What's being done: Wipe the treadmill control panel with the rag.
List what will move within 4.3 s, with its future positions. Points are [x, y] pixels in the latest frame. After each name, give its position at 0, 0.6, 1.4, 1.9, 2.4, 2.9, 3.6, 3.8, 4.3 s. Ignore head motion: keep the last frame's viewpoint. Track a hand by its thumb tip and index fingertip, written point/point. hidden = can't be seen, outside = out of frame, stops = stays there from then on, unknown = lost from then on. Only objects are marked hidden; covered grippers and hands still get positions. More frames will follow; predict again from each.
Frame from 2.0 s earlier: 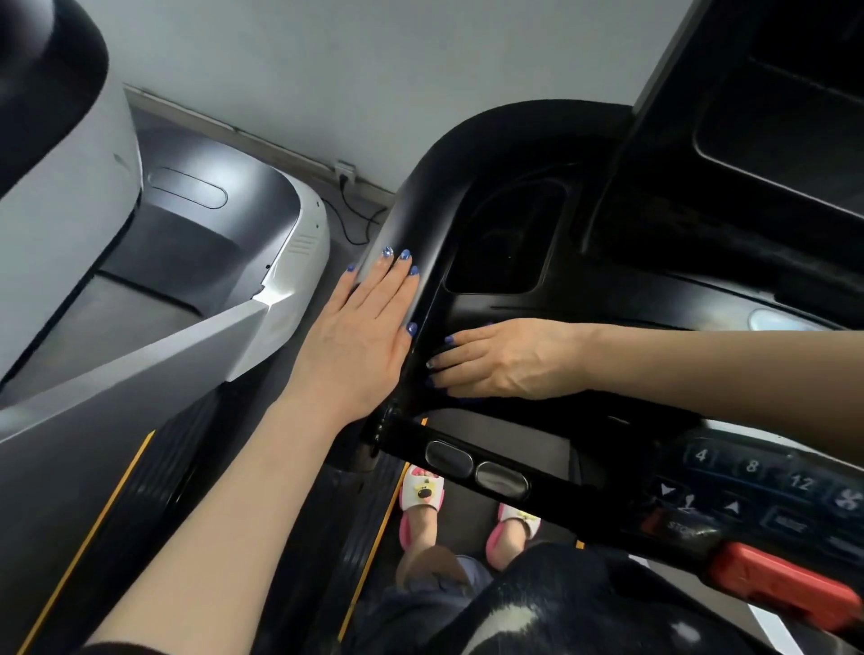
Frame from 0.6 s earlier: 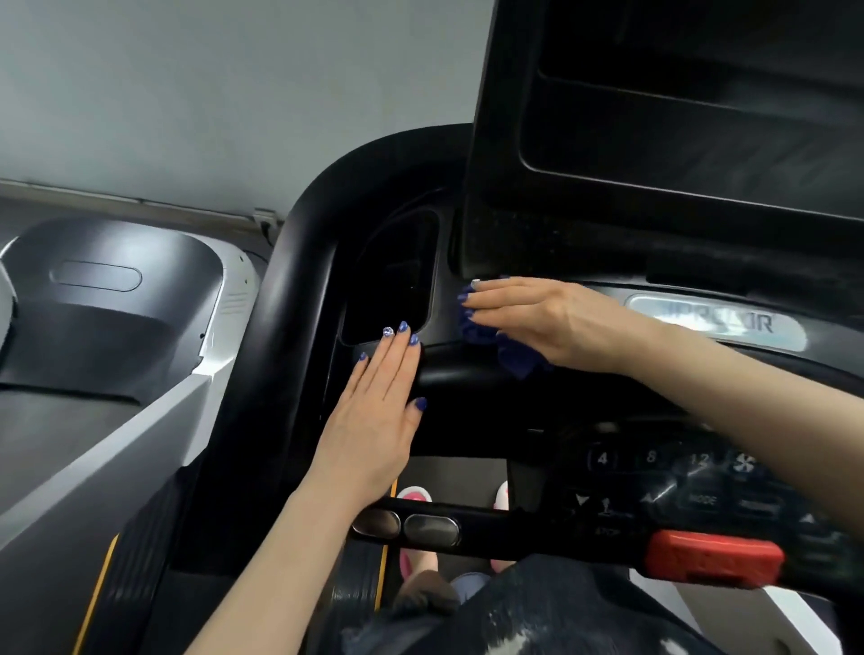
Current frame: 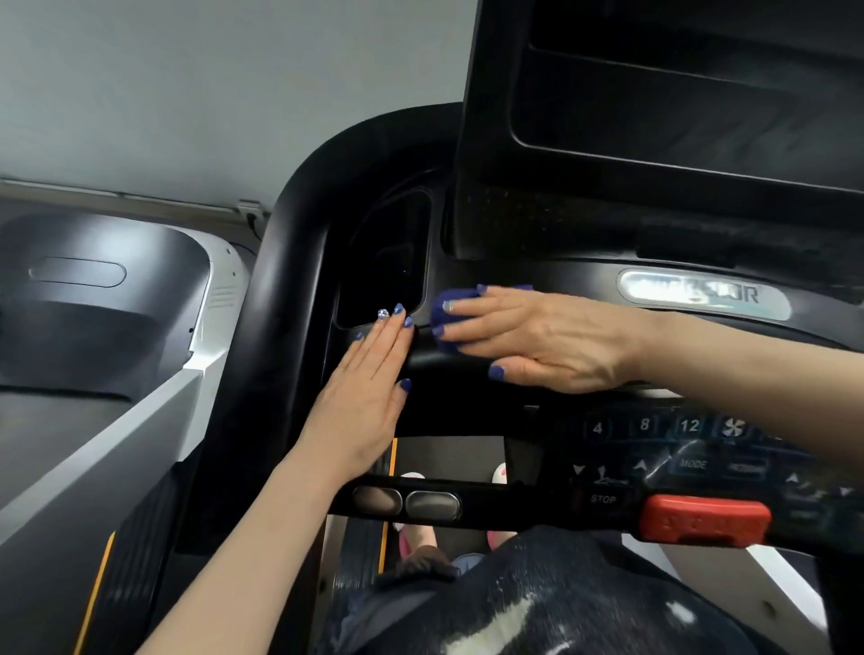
dark blue rag: [456, 308] [488, 338] [555, 293] [540, 310] [580, 326] [587, 342] [646, 332] [645, 334] [695, 333]
left hand: [403, 379]/[404, 322] [404, 372]/[408, 319] [448, 358]/[451, 300] [477, 363]/[479, 306] [492, 360]/[478, 299] [486, 359]/[477, 299] [534, 346]/[532, 287] [529, 346]/[529, 288] [547, 349]/[548, 288]
right hand: [488, 363]/[454, 347] [513, 330]/[481, 335] [567, 285]/[534, 253] [554, 310]/[529, 294] [604, 321]/[546, 313] [629, 356]/[568, 358] [656, 323]/[625, 312] [659, 324]/[627, 314] [713, 324]/[682, 308]

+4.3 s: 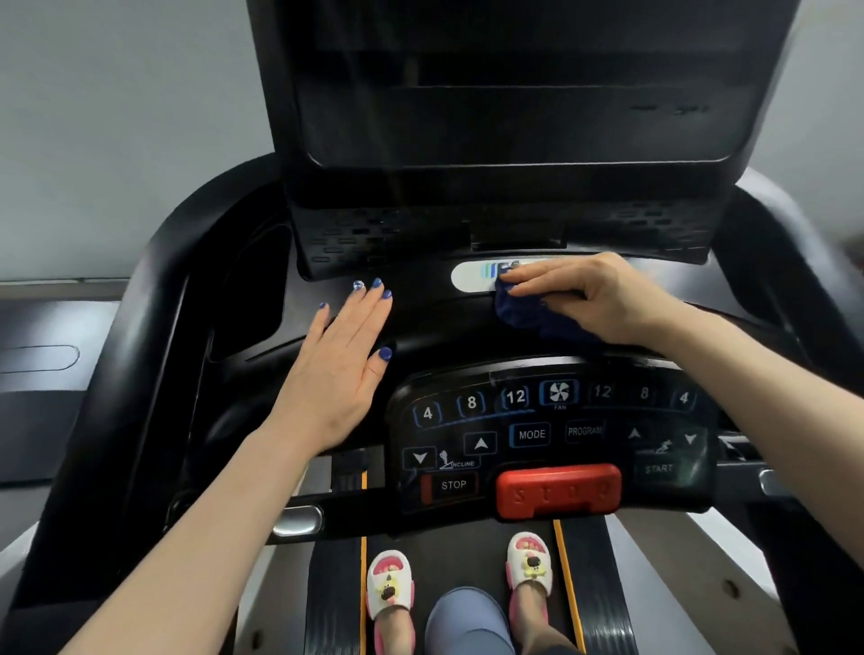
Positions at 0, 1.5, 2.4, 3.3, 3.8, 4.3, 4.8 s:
dark blue rag: [529, 311] [526, 308] [569, 317] [579, 293] [640, 281] [664, 285] [713, 280]
left hand: [383, 347]/[384, 290] [401, 336]/[410, 286] [416, 319]/[424, 273] [470, 304]/[483, 261] [546, 291]/[560, 247] [624, 292]/[631, 257] [662, 297]/[662, 266]
right hand: [546, 300]/[510, 289] [518, 273]/[476, 277] [590, 305]/[545, 300] [583, 293]/[560, 269] [654, 286]/[637, 275] [680, 292]/[666, 279] [733, 276]/[722, 264]

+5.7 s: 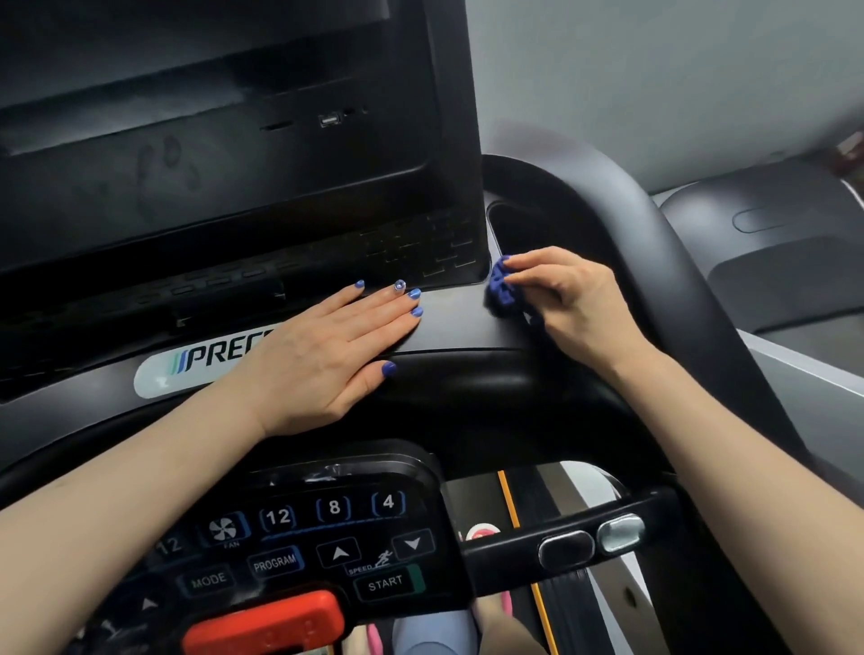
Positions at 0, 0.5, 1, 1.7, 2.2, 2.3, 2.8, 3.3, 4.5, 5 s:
dark blue rag: [506, 289] [453, 376] [527, 435] [445, 474] [311, 539] [198, 615] outside outside outside outside
left hand: [390, 355]/[411, 302] [387, 355]/[408, 300] [384, 354]/[405, 301] [385, 359]/[407, 306] [157, 466]/[200, 398] [33, 549]/[104, 455] outside [40, 640]/[31, 567] [43, 640]/[27, 573] [54, 641]/[33, 576]
right hand: [524, 282]/[508, 278] [474, 403]/[440, 374] [548, 472]/[499, 456] [603, 380]/[537, 371] [373, 567]/[319, 504] [263, 653]/[199, 596] outside outside outside outside

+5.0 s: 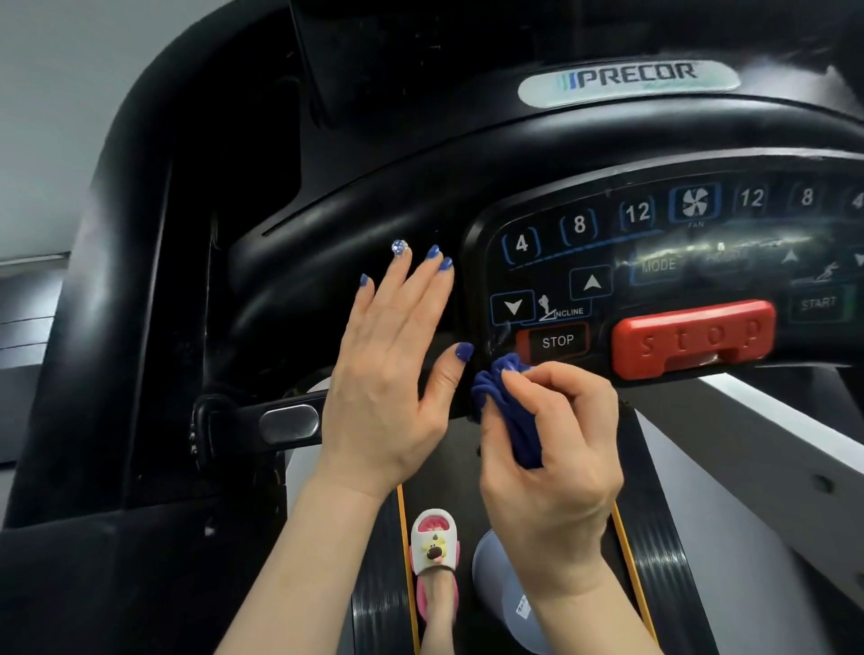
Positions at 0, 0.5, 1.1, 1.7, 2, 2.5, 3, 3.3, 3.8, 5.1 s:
dark blue rag: [506, 402] [516, 405] [502, 403] [498, 355] [500, 361] [499, 354] [526, 367] [537, 379] [548, 364] [524, 351]
left hand: [453, 332]/[434, 262] [455, 333]/[435, 261] [457, 332]/[438, 260] [450, 331]/[440, 265] [442, 328]/[440, 267] [443, 330]/[441, 266] [464, 336]/[441, 258] [468, 339]/[442, 261] [476, 341]/[441, 262] [464, 339]/[444, 262]
right hand: [505, 389]/[515, 373] [523, 388]/[528, 375] [507, 388]/[512, 379] [510, 339]/[507, 337] [513, 348]/[506, 344] [517, 342]/[510, 335] [543, 357]/[537, 344] [555, 369]/[549, 357] [565, 363]/[562, 351] [544, 344]/[538, 338]

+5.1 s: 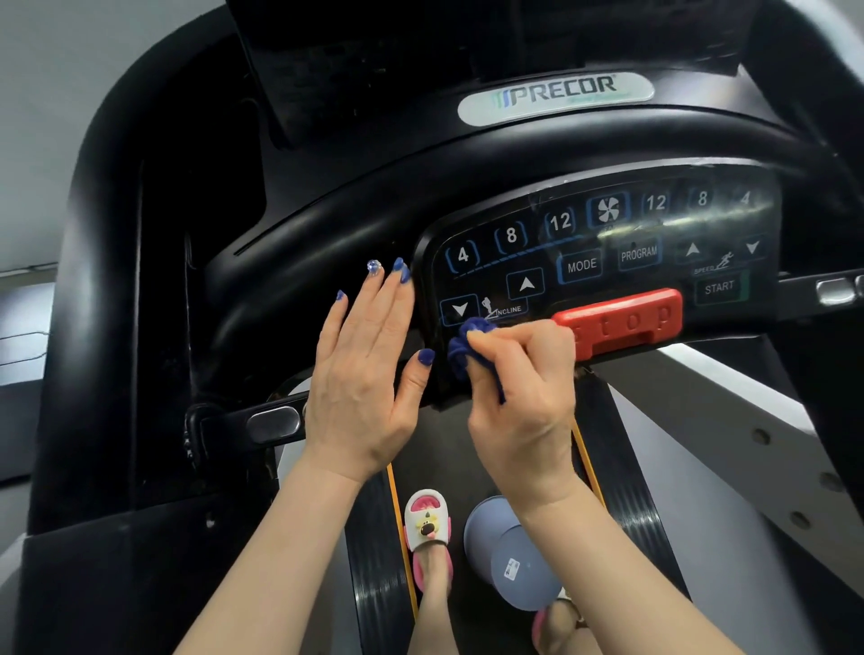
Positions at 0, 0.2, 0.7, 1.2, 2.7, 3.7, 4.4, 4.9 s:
dark blue rag: [473, 347] [484, 360] [449, 342] [436, 329] [494, 335] [521, 335] [449, 336] [429, 301]
left hand: [421, 340]/[399, 273] [401, 340]/[396, 274] [403, 341]/[396, 276] [399, 342]/[396, 278] [419, 338]/[397, 272] [428, 335]/[396, 269] [403, 334]/[397, 272] [399, 331]/[399, 277]
right hand: [489, 340]/[484, 335] [491, 354]/[489, 345] [464, 332]/[458, 333] [456, 317]/[451, 319] [503, 329]/[501, 327] [529, 332]/[533, 329] [466, 325]/[460, 332] [452, 285]/[446, 298]

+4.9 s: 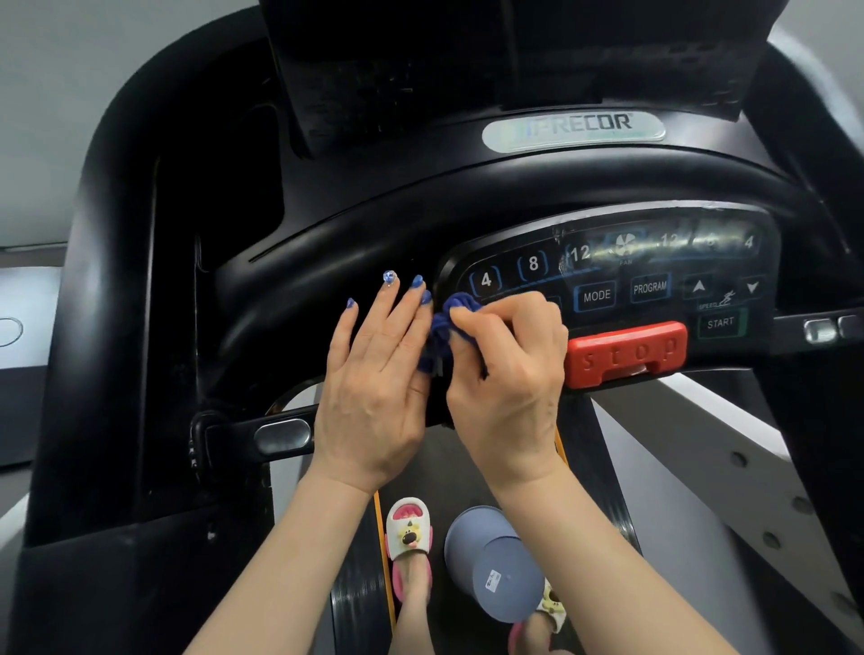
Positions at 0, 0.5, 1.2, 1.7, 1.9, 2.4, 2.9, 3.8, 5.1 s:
dark blue rag: [451, 323] [475, 324] [517, 334] [540, 333] [537, 324] [503, 332] [466, 314] [467, 273] [506, 286]
left hand: [417, 349]/[418, 295] [422, 350]/[421, 295] [423, 351]/[422, 294] [424, 354]/[422, 295] [424, 353]/[421, 296] [441, 356]/[422, 296] [438, 363]/[420, 297] [439, 363]/[419, 297] [445, 339]/[421, 273]
right hand: [475, 309]/[468, 321] [488, 313]/[486, 317] [522, 328]/[524, 328] [544, 322]/[551, 328] [543, 315]/[549, 321] [502, 322]/[510, 320] [479, 304]/[475, 307] [481, 260]/[480, 263] [512, 273]/[515, 275]

